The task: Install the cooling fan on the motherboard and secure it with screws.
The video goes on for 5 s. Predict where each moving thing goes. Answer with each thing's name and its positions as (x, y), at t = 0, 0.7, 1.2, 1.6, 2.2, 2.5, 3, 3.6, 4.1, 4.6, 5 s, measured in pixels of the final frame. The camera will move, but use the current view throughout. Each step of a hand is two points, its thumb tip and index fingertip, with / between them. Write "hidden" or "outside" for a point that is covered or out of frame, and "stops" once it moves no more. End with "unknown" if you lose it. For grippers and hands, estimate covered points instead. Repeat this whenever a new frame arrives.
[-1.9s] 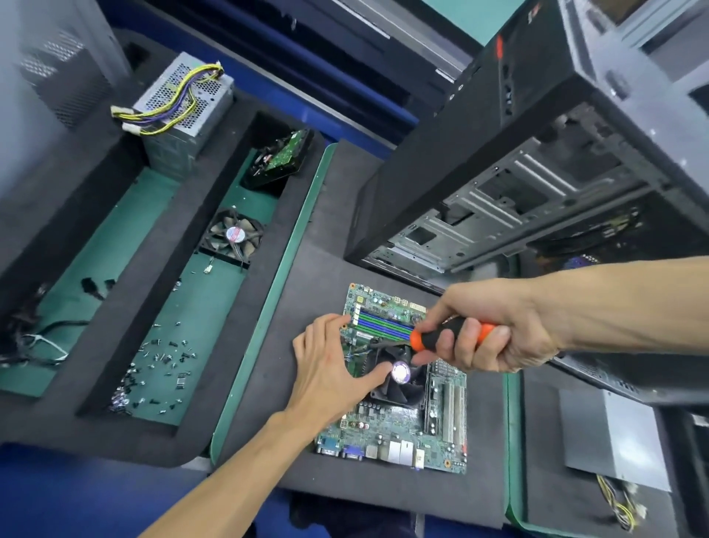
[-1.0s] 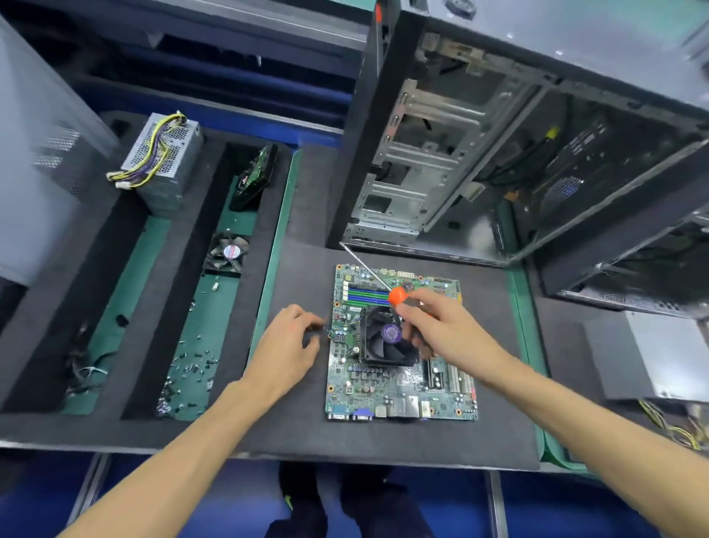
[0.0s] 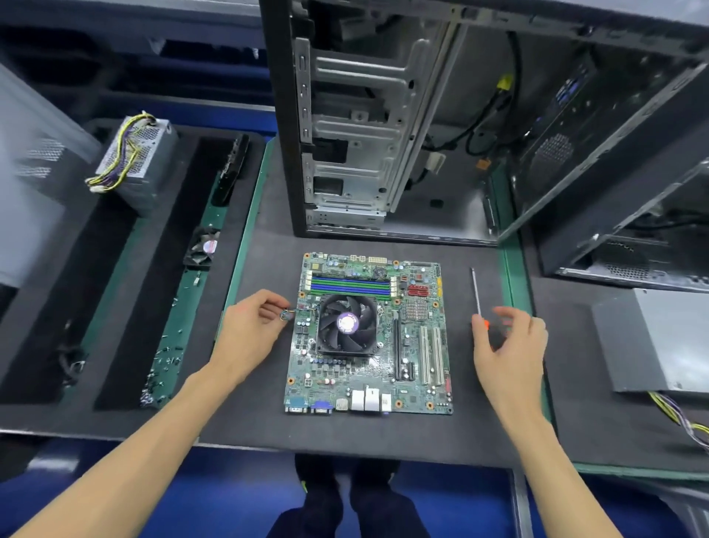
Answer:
left hand: (288, 315)/(288, 309) (289, 310)/(294, 302) (289, 313)/(294, 304) (292, 313)/(300, 304) (290, 313)/(298, 304) (294, 314)/(300, 307) (294, 312)/(304, 303) stops
right hand: (476, 319)/(494, 313) (348, 312)/(339, 292) stops

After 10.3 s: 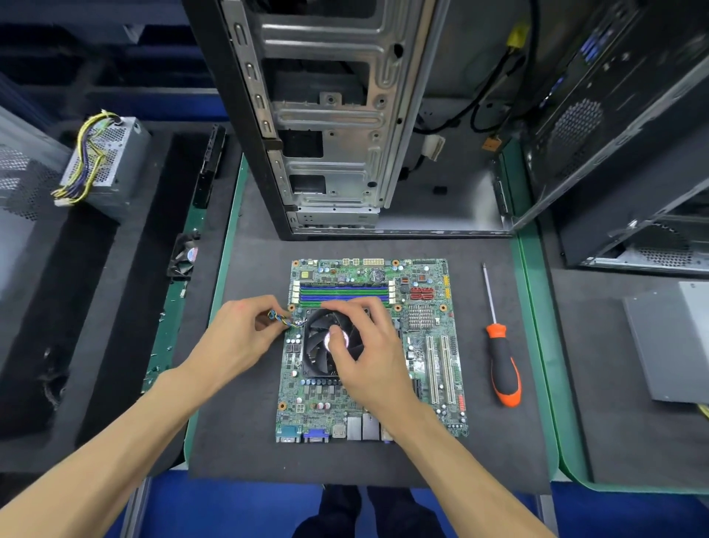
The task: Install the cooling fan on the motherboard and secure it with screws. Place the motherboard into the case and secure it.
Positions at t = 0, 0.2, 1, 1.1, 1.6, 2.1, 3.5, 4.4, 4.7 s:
green motherboard with cooling fan: (371, 347) (371, 347) (371, 347) (371, 347) (368, 344) (358, 355) (105, 346) (112, 342) (112, 342)
open black computer case: (421, 115) (421, 115) (421, 115) (421, 115) (421, 115) (421, 115) (421, 115) (425, 92) (468, 86)
left hand: (283, 323)/(286, 324) (285, 325)/(285, 324) (344, 383)/(344, 299) (344, 370)/(333, 293) (322, 335)/(295, 334) (307, 345)/(273, 328) (25, 334)/(60, 321) (262, 151)/(231, 102) (277, 155)/(263, 107)
right hand: (336, 326)/(327, 304) (336, 328)/(327, 305) (334, 382)/(355, 296) (342, 376)/(371, 291) (409, 332)/(453, 340) (419, 322)/(460, 352) (179, 324)/(201, 360) (590, 188)/(644, 170) (615, 134)/(631, 117)

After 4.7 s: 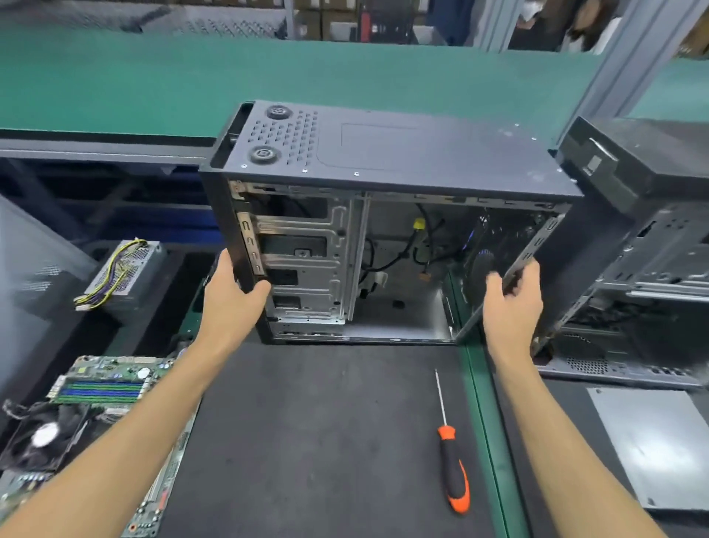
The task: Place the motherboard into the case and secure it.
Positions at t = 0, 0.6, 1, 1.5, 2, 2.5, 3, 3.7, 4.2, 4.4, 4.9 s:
open black computer case: (388, 250) (381, 250) (367, 247) (322, 256) (307, 330) (308, 338) (316, 352) (317, 351) (317, 345) (319, 342) (314, 348)
left hand: (263, 283)/(256, 253) (268, 279)/(258, 258) (253, 266)/(242, 262) (188, 283)/(173, 281) (177, 312)/(163, 315) (192, 309)/(180, 317) (214, 321)/(204, 332) (218, 320)/(204, 325) (212, 318)/(194, 330) (210, 327)/(195, 335) (202, 359)/(190, 372)
right hand: (496, 275)/(505, 264) (479, 280)/(476, 282) (481, 277)/(474, 277) (468, 267)/(476, 281) (439, 299)/(449, 323) (428, 312)/(441, 335) (428, 326)/(440, 348) (415, 283)/(444, 269) (416, 307)/(430, 300) (418, 326)/(422, 323) (424, 373)/(416, 364)

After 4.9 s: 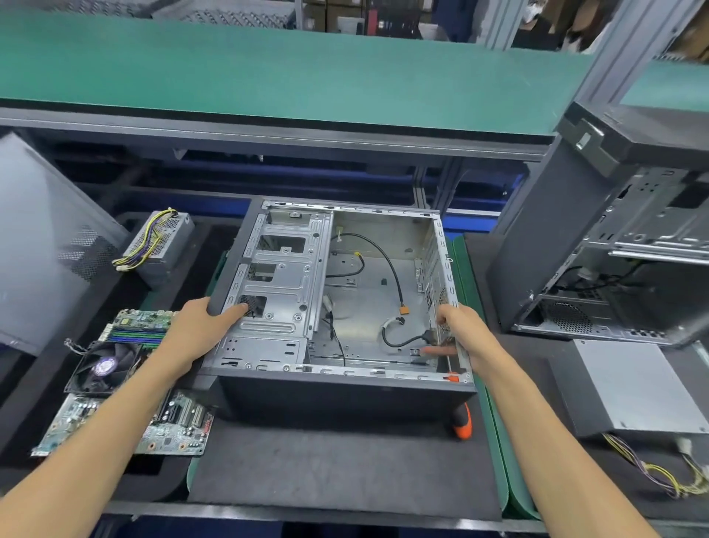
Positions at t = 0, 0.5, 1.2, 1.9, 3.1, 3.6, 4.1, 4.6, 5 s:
open black computer case: (338, 305) (340, 300) (338, 301) (342, 303) (351, 306) (353, 314) (342, 326) (328, 310) (332, 304)
left hand: (247, 303)/(236, 314) (244, 297)/(230, 310) (248, 270)/(232, 283) (258, 270)/(248, 274) (308, 331)/(238, 334) (308, 352)/(269, 346) (253, 343)/(244, 325) (230, 289)/(232, 276) (246, 267)/(250, 248)
right hand: (438, 323)/(431, 316) (443, 322)/(434, 318) (442, 323)/(455, 328) (436, 317)/(459, 341) (400, 219)/(420, 224) (410, 228)/(444, 241) (430, 255)/(465, 274) (436, 264)/(457, 292) (439, 275)/(457, 307)

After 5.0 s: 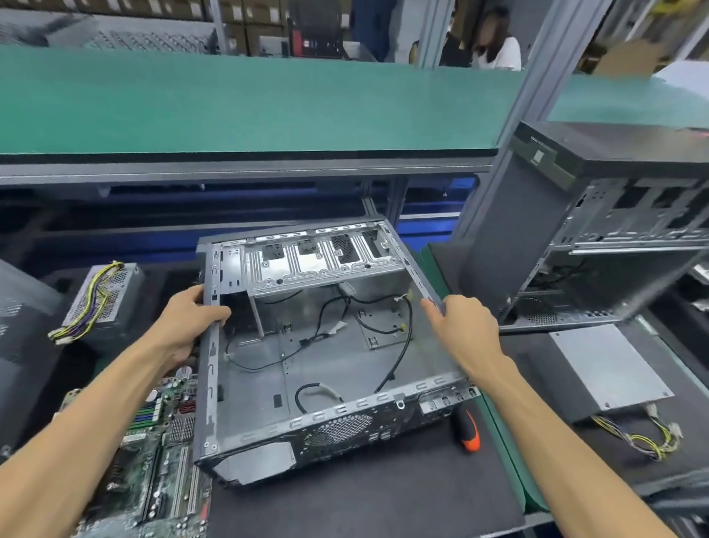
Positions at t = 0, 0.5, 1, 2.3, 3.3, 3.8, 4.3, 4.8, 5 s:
open black computer case: (327, 344) (321, 339) (331, 332) (334, 326) stops
black case cables with coloured connectors: (363, 314) (363, 314) (363, 314) (363, 304) (346, 326) (344, 326) (339, 339) (345, 331) (355, 325)
left hand: (225, 319)/(227, 298) (233, 319)/(218, 284) (232, 321)/(234, 283) (296, 339)/(277, 349) (307, 327)/(314, 333) (309, 330)/(319, 336) (338, 332)/(342, 343) (351, 337)/(358, 346) (361, 335)/(374, 332)
right hand: (429, 296)/(452, 325) (422, 306)/(442, 332) (435, 316)/(432, 308) (383, 315)/(386, 307) (380, 321)/(391, 302) (389, 302)/(383, 307) (343, 328)/(337, 336) (361, 347)/(331, 311) (363, 326)/(344, 311)

